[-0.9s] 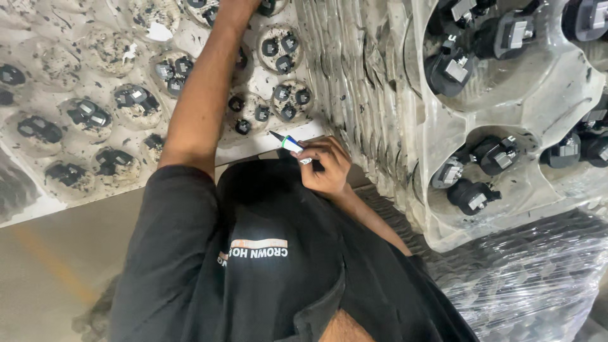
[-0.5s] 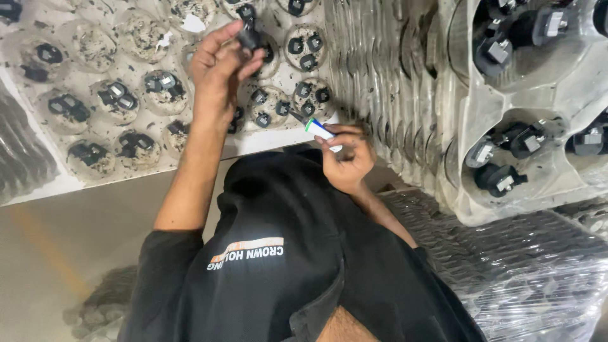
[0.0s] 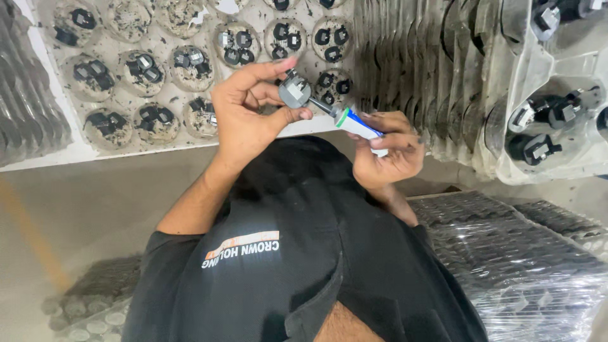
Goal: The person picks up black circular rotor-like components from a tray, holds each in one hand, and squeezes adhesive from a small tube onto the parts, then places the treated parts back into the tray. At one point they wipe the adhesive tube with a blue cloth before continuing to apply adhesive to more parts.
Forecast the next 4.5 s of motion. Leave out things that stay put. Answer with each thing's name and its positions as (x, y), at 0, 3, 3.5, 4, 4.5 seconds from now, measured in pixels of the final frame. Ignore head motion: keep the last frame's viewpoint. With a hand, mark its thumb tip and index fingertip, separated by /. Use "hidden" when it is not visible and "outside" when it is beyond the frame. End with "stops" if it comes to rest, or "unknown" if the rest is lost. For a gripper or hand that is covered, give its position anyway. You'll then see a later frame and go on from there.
small white and blue adhesive tube: (357, 126) (326, 130) (323, 130) (313, 119) (286, 124)
right hand: (355, 127)/(378, 137) (325, 135)/(338, 138) (321, 136)/(334, 139) (313, 126)/(328, 127) (285, 131)/(302, 131)

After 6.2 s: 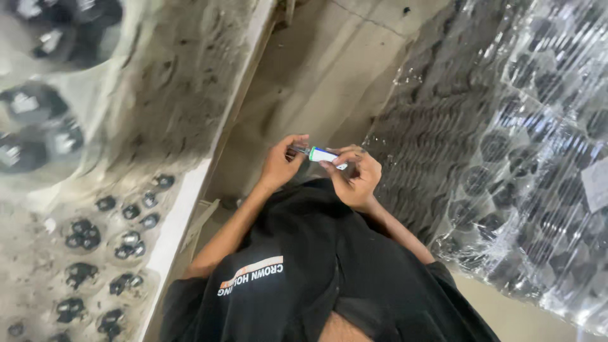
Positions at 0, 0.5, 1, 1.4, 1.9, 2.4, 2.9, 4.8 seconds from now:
small white and blue adhesive tube: (324, 156) (404, 94) outside outside outside outside outside outside
left hand: (303, 151)/(307, 133) (357, 76)/(362, 62) outside outside outside outside outside unknown
right hand: (322, 162)/(338, 161) (400, 97)/(419, 98) outside outside outside outside outside outside

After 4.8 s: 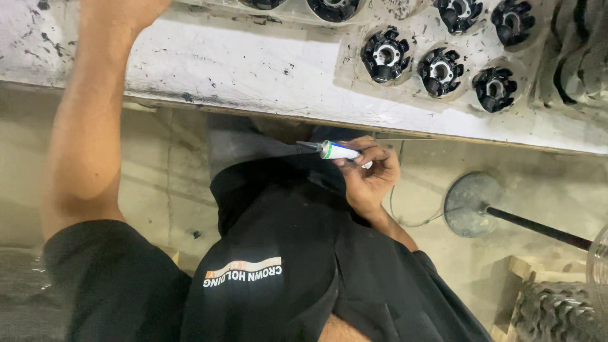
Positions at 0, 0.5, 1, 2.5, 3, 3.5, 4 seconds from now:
small white and blue adhesive tube: (339, 152) (331, 152) (334, 150) (342, 161) (343, 160) (348, 159) (356, 157)
black circular rotor: outside outside outside (272, 115) (287, 116) (287, 115) (281, 119)
right hand: (338, 158)/(361, 162) (331, 158)/(354, 158) (333, 158)/(356, 158) (345, 162)/(365, 175) (345, 161)/(361, 180) (350, 162)/(364, 179) (348, 160)/(377, 176)

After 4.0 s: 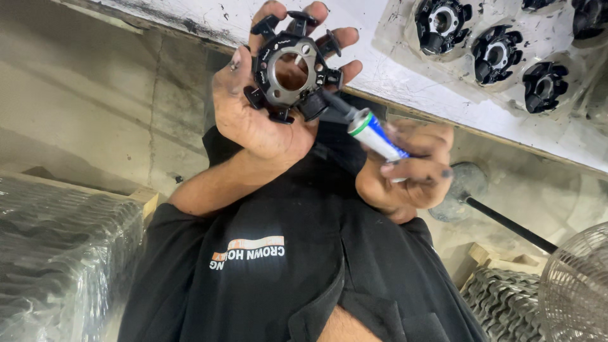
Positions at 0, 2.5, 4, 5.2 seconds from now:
small white and blue adhesive tube: (375, 136) (387, 138) (357, 158) (367, 153)
black circular rotor: hidden outside (307, 99) (300, 97)
left hand: (232, 56)/(283, 24) (235, 25)/outside (292, 120)/(315, 73) (250, 78)/(301, 74)
right hand: (364, 138)/(395, 163) (380, 143)/(410, 161) (356, 164)/(369, 182) (360, 152)/(381, 178)

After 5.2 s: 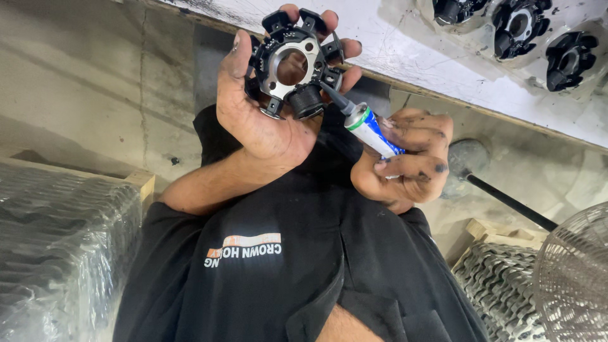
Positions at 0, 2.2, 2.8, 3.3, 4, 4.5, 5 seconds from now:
small white and blue adhesive tube: (371, 131) (388, 125) (374, 128) (366, 122) (360, 128) (357, 126) (365, 128)
black circular rotor: hidden outside outside (262, 48) (228, 33) (265, 35) (285, 46)
left hand: (233, 43)/(294, 37) outside (198, 18)/outside (231, 58)/outside (173, 33)/outside (218, 9)/outside (263, 29)/outside
right hand: (363, 131)/(387, 159) (371, 124)/(403, 151) (365, 133)/(398, 152) (352, 128)/(385, 146) (346, 131)/(382, 150) (345, 131)/(378, 149) (355, 124)/(390, 150)

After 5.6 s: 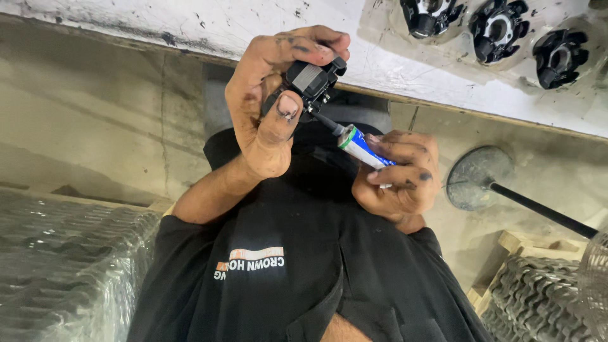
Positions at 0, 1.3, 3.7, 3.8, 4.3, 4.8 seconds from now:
small white and blue adhesive tube: (362, 148) (373, 153) (394, 134) (383, 131) (372, 148) (363, 153)
black circular rotor: (306, 86) (300, 97) hidden hidden hidden hidden
black circular rotor: hidden hidden outside outside (298, 79) (311, 85)
left hand: (292, 102)/(311, 56) (247, 80)/(299, 63) outside outside (265, 104)/(303, 46) (287, 106)/(315, 57)
right hand: (366, 153)/(381, 171) (371, 159)/(389, 181) (377, 133)/(411, 157) (369, 134)/(405, 155) (357, 153)/(387, 172) (361, 161)/(372, 178)

